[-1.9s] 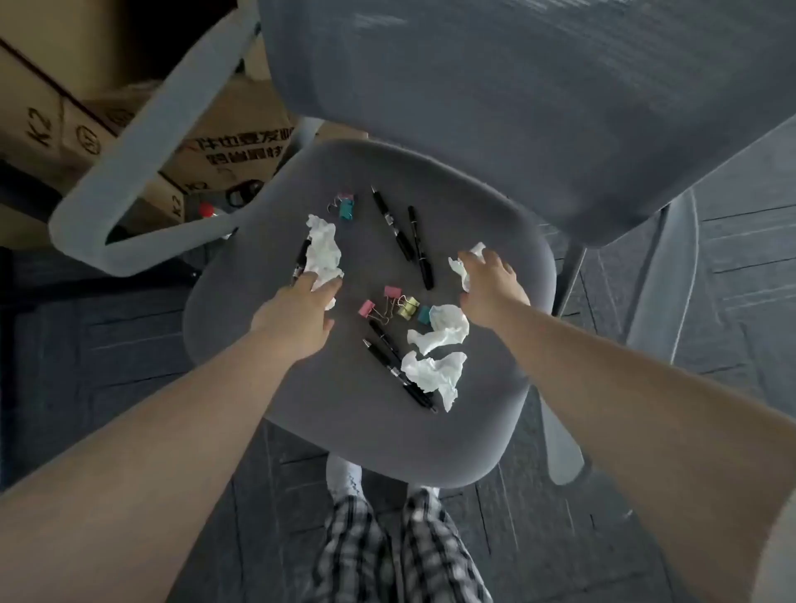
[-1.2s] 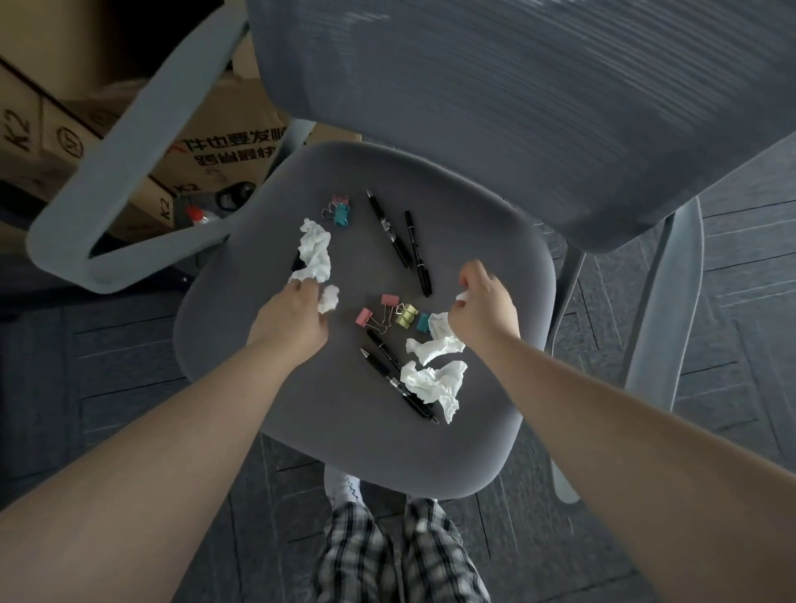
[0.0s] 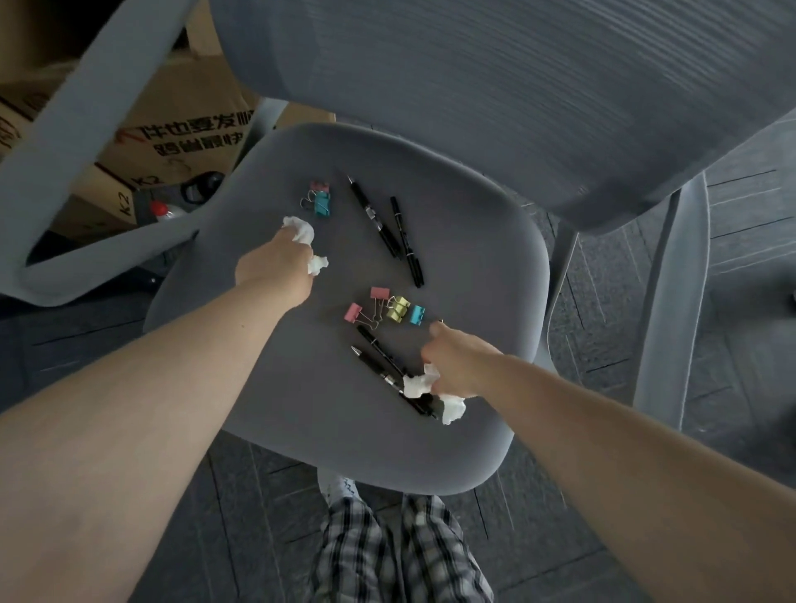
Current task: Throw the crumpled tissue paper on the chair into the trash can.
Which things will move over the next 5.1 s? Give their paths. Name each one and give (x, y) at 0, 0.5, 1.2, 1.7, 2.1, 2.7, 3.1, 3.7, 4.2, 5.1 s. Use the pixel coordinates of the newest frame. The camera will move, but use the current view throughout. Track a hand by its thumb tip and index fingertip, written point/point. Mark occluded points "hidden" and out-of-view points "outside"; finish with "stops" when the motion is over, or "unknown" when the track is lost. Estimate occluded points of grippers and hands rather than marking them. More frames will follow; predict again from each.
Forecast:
small crumpled white tissue: (317, 265) (325, 268) (194, 517) outside outside outside outside hidden hidden hidden
large crumpled white tissue: (433, 389) (420, 345) (293, 480) outside outside outside outside hidden hidden hidden
left hand: (299, 264)/(303, 259) (309, 274)/(308, 268) (185, 535)/(179, 526) outside outside outside outside outside outside outside
right hand: (440, 378)/(434, 364) (425, 325)/(436, 321) (282, 458)/(280, 465) outside outside outside outside outside outside outside

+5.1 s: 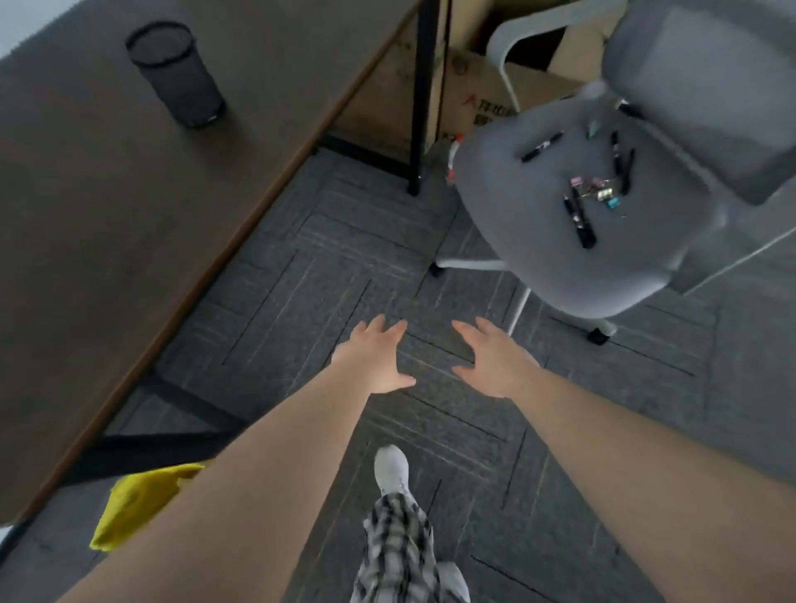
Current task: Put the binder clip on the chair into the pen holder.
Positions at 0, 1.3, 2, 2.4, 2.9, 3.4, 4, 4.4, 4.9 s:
pink binder clip: (597, 183) (597, 183) (597, 183) (597, 183) hidden hidden hidden (573, 51) outside
teal and pink binder clips: (592, 128) (592, 128) (592, 128) (592, 128) (602, 132) (596, 139) (592, 106) (527, 52) outside
left hand: (416, 379)/(403, 315) (586, 180)/(591, 171) (585, 145)/(593, 136) (610, 138)/(609, 112) (607, 134)/(601, 125) (593, 135)/(591, 128) (586, 104)/(586, 102) (529, 46)/(526, 52) outside
right hand: (453, 366)/(455, 316) (612, 192)/(624, 179) (617, 203)/(619, 190) (626, 169)/(629, 163) (601, 170)/(608, 177) (602, 181)/(602, 179) (627, 128)/(628, 123) (578, 47)/(579, 46) outside

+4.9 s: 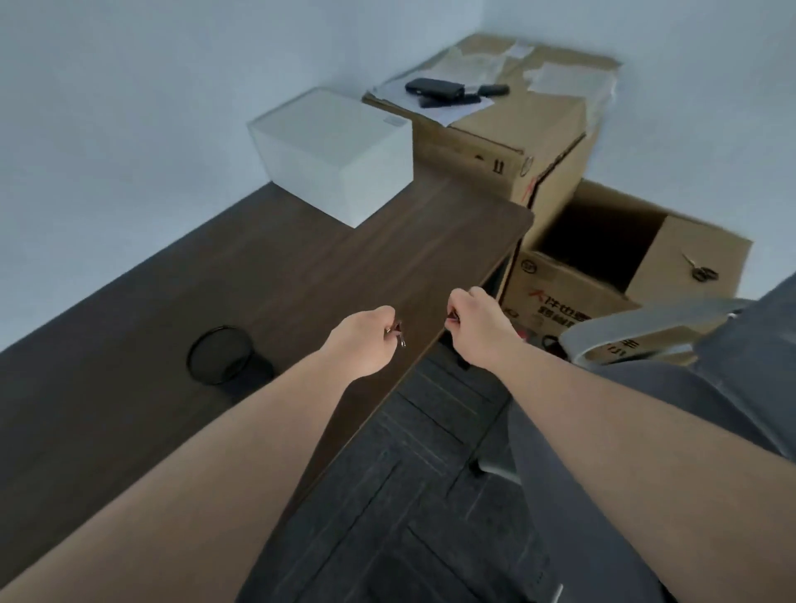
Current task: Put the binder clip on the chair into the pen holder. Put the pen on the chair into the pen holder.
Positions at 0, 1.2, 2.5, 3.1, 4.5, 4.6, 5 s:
black click pen: hidden hidden hidden hidden (619, 422) (619, 430) (625, 491)
black click pen: (711, 450) (711, 450) (711, 450) (711, 450) (710, 453) (714, 465) (694, 514)
black marker pen: (740, 472) (740, 472) (740, 472) (740, 472) (726, 465) (728, 479) (710, 501)
left hand: (389, 331)/(385, 335) (190, 350)/(184, 356) (261, 346)/(257, 305) (552, 409)/(553, 350) (624, 435)/(622, 421) (625, 443)/(620, 432) (644, 513)/(640, 514)
right hand: (448, 314)/(451, 313) (216, 348)/(206, 346) (300, 338)/(295, 305) (587, 422)/(593, 372) (723, 496)/(728, 484) (729, 501)/(732, 494) (695, 539)/(699, 544)

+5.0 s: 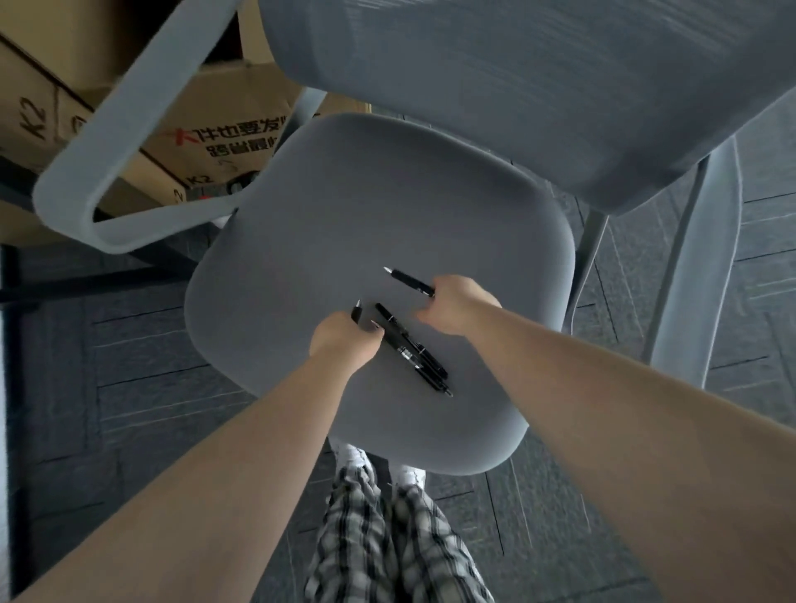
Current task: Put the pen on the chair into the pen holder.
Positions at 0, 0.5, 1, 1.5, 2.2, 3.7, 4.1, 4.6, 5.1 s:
black click pen: (357, 312) (366, 316) (374, 321) (303, 304) outside hidden hidden hidden hidden
black click pen: (412, 282) (392, 307) (408, 292) (335, 294) hidden hidden hidden hidden hidden
black marker pen: (414, 257) (409, 313) (422, 295) (363, 299) hidden hidden hidden hidden hidden
black click pen: (410, 357) (413, 357) (385, 363) (309, 301) outside hidden hidden hidden hidden
black marker pen: (412, 341) (419, 343) (394, 321) (362, 293) outside hidden hidden hidden hidden
left hand: (372, 328)/(359, 343) (399, 348)/(393, 357) (386, 337)/(369, 332) (312, 317)/(311, 312) outside unknown
right hand: (421, 309)/(430, 306) (420, 343)/(425, 342) (443, 319)/(439, 317) (359, 299)/(380, 315) outside unknown

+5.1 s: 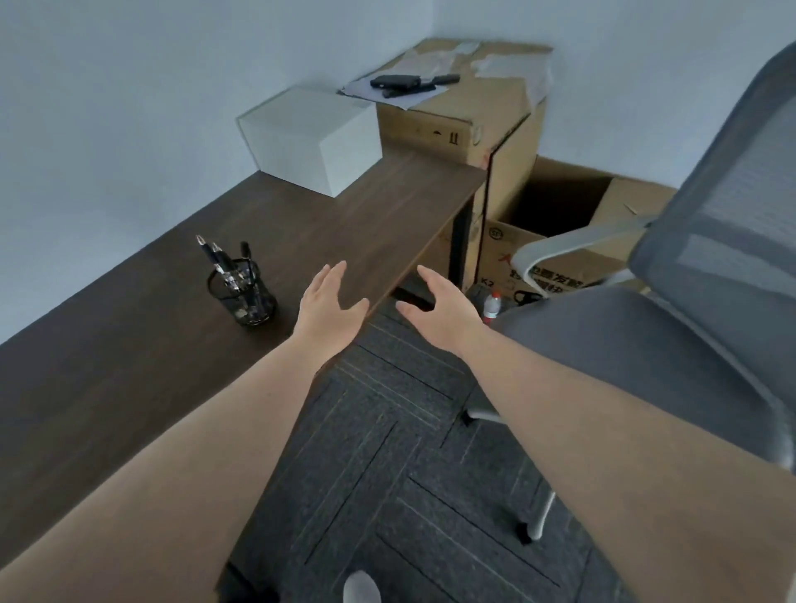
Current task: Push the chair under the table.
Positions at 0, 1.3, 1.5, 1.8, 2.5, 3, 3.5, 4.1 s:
gray office chair: (634, 379) (634, 379) (594, 383) (583, 396) (483, 423) (453, 437) (447, 437) (416, 438)
left hand: (364, 296)/(341, 257) outside outside (756, 566)/(772, 504) outside/(522, 571) outside/(445, 585) outside/(410, 572) outside/(341, 570)
right hand: (396, 297)/(420, 260) outside outside outside outside outside outside outside

